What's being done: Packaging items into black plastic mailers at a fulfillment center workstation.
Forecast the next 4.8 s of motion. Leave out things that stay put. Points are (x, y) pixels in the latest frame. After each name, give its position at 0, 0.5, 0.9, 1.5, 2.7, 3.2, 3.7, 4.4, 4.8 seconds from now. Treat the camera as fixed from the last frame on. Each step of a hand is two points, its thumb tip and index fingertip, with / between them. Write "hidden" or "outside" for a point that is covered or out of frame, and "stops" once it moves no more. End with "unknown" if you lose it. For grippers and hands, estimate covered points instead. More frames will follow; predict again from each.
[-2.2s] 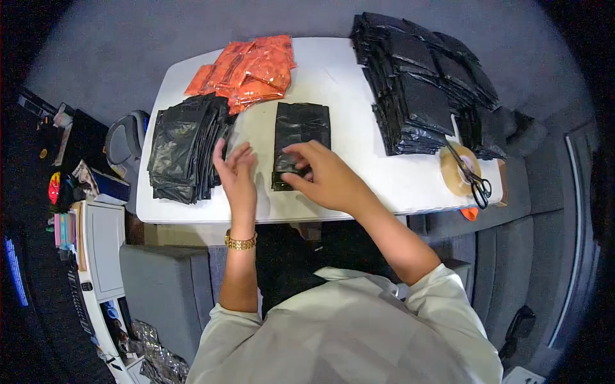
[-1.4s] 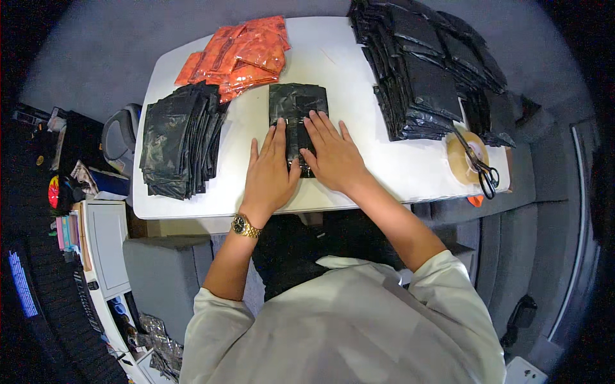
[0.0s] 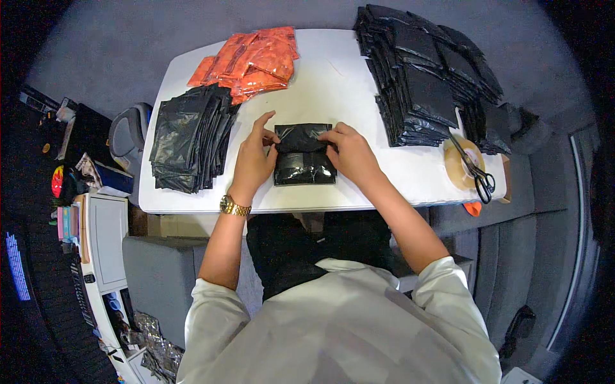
black plastic mailer: (305, 155) (303, 156) (302, 154) (300, 157) (299, 157) (298, 157) (299, 155) (294, 159) (293, 159)
left hand: (272, 148)/(274, 113) (302, 165)/(294, 123) (300, 159)/(298, 116) (293, 171)/(281, 129) (289, 161)/(294, 155) (285, 157)/(291, 158) (306, 182)/(304, 151) (278, 152)/(268, 148) (279, 149)/(267, 133)
right hand: (331, 149)/(322, 140) (320, 153)/(319, 139) (305, 159)/(304, 133) (310, 169)/(315, 138) (308, 174)/(311, 138) (307, 176)/(305, 147) unknown

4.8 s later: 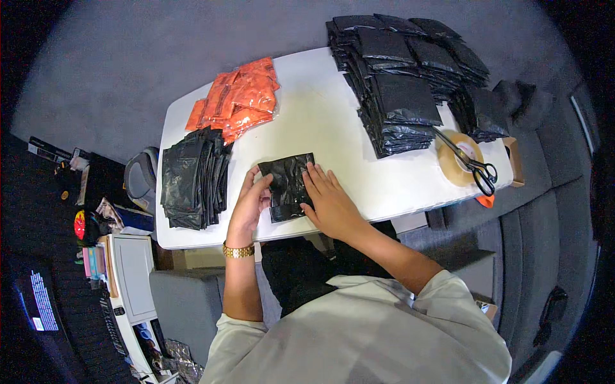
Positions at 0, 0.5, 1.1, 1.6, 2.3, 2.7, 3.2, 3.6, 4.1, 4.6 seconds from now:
black plastic mailer: (288, 186) (278, 160) (319, 165) (322, 166) (314, 159) (316, 152) (326, 101) stops
orange item in clear wrap: (254, 92) (254, 92) (254, 92) (254, 92) (254, 92) (254, 92) (254, 92) (254, 92) (260, 86) (296, 153)
left hand: (272, 179)/(261, 166) (291, 152)/(271, 126) (316, 170)/(316, 141) (317, 176)/(311, 144) (295, 138)/(295, 133) (305, 158)/(303, 147) (289, 131)/(292, 127) (266, 146)/(266, 150) (276, 152)/(274, 157) (236, 160)/(241, 165)
right hand: (303, 205)/(307, 173) (321, 181)/(325, 148) (321, 169)/(321, 142) (323, 171)/(331, 142) (336, 171)/(346, 138) (337, 166)/(349, 143) (332, 174)/(336, 157) (273, 125)/(283, 104) (272, 97)/(276, 89) (323, 157)/(327, 136)

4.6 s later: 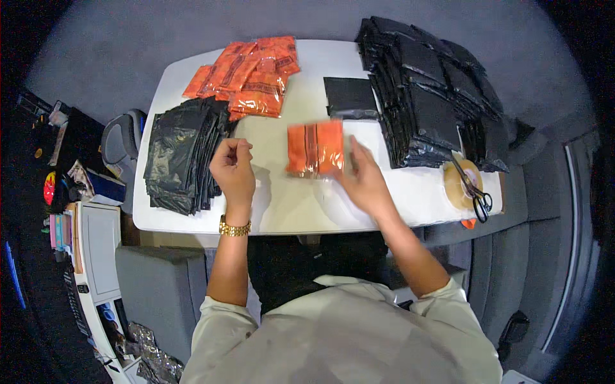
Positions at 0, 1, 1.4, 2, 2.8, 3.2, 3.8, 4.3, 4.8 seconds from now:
orange item in clear wrap: (315, 148) (315, 158) (294, 170) (287, 165) (253, 172) stops
black plastic mailer: (175, 152) (175, 152) (175, 152) (175, 152) (175, 152) (173, 150) (171, 151) (270, 164) (319, 136)
left hand: (243, 141)/(248, 148) (280, 169)/(277, 141) (267, 175)/(268, 150) (286, 182)/(277, 151) (204, 145)/(197, 141) (198, 138)/(192, 139) (192, 141)/(188, 141) (227, 147)/(231, 151) (287, 141)/(278, 123)
right hand: (340, 156)/(347, 135) (325, 168)/(330, 145) (313, 198)/(320, 180) (295, 180)/(299, 150) (278, 200)/(278, 174) (291, 195)/(289, 171) (291, 195)/(289, 171) (299, 146)/(306, 114) (337, 121)/(338, 109)

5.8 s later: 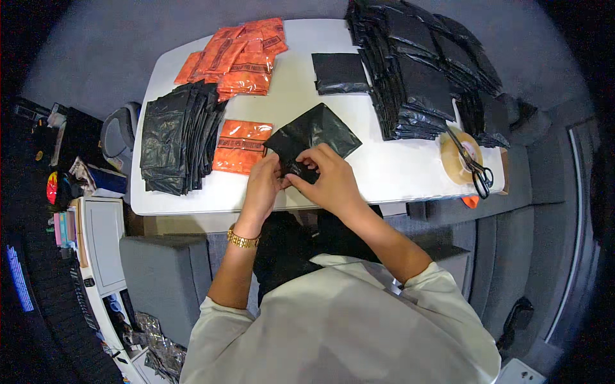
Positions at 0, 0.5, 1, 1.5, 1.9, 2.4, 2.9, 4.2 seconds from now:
left hand: (274, 154)/(283, 160) (285, 153)/(295, 155) (292, 160)/(290, 163) (294, 153)/(297, 153) (312, 159)/(306, 160) (313, 167)/(308, 168) (310, 169)/(306, 169) (304, 143)/(288, 113)
right hand: (293, 177)/(302, 160) (298, 167)/(304, 156) (310, 160)/(313, 157) (319, 159)/(321, 160) (317, 156)/(316, 156) (312, 157)/(314, 160) (311, 160)/(312, 162) (330, 148)/(335, 146)

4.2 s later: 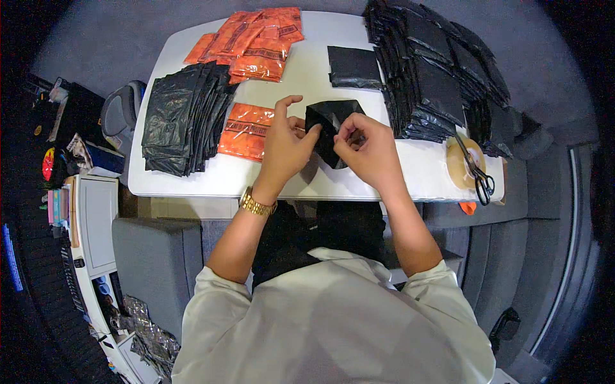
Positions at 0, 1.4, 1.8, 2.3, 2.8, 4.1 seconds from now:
orange item in clear wrap: (250, 132) (250, 132) (253, 132) (267, 136) (273, 144) (294, 144)
black plastic mailer: (332, 129) (343, 121) (340, 126) (338, 119) (339, 119) (335, 122)
left hand: (312, 134)/(299, 103) (278, 136)/(285, 125) (255, 118)/(259, 108) (243, 143)/(254, 127) (266, 134)/(258, 135) (295, 141)/(296, 139)
right hand: (339, 140)/(344, 139) (331, 132)/(339, 130) (334, 140)/(342, 139) (328, 127)/(337, 126) (327, 128)/(335, 126) (327, 136)/(331, 135)

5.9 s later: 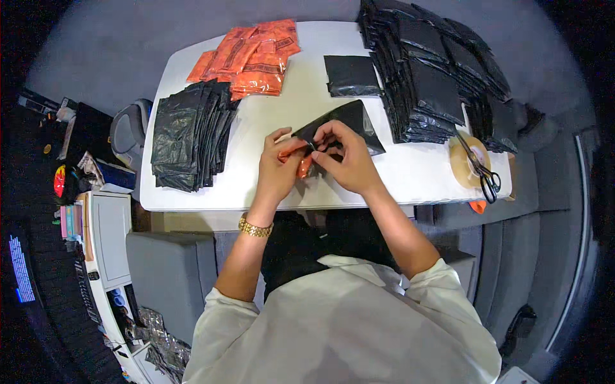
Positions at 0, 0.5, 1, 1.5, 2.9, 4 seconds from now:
orange item in clear wrap: (299, 155) (292, 146) (300, 141) (300, 147) (312, 132) (312, 131)
black plastic mailer: (339, 132) (323, 126) (347, 118) (324, 109) (320, 130) (314, 127)
left hand: (297, 152)/(300, 141) (291, 141)/(297, 137) (309, 140)/(312, 136) (296, 134)/(303, 134) (289, 149)/(293, 138) (283, 140)/(287, 130)
right hand: (312, 156)/(316, 142) (312, 161)/(317, 143) (311, 135)/(314, 126) (318, 149)/(319, 137) (326, 114)/(331, 113) (327, 103)/(331, 102)

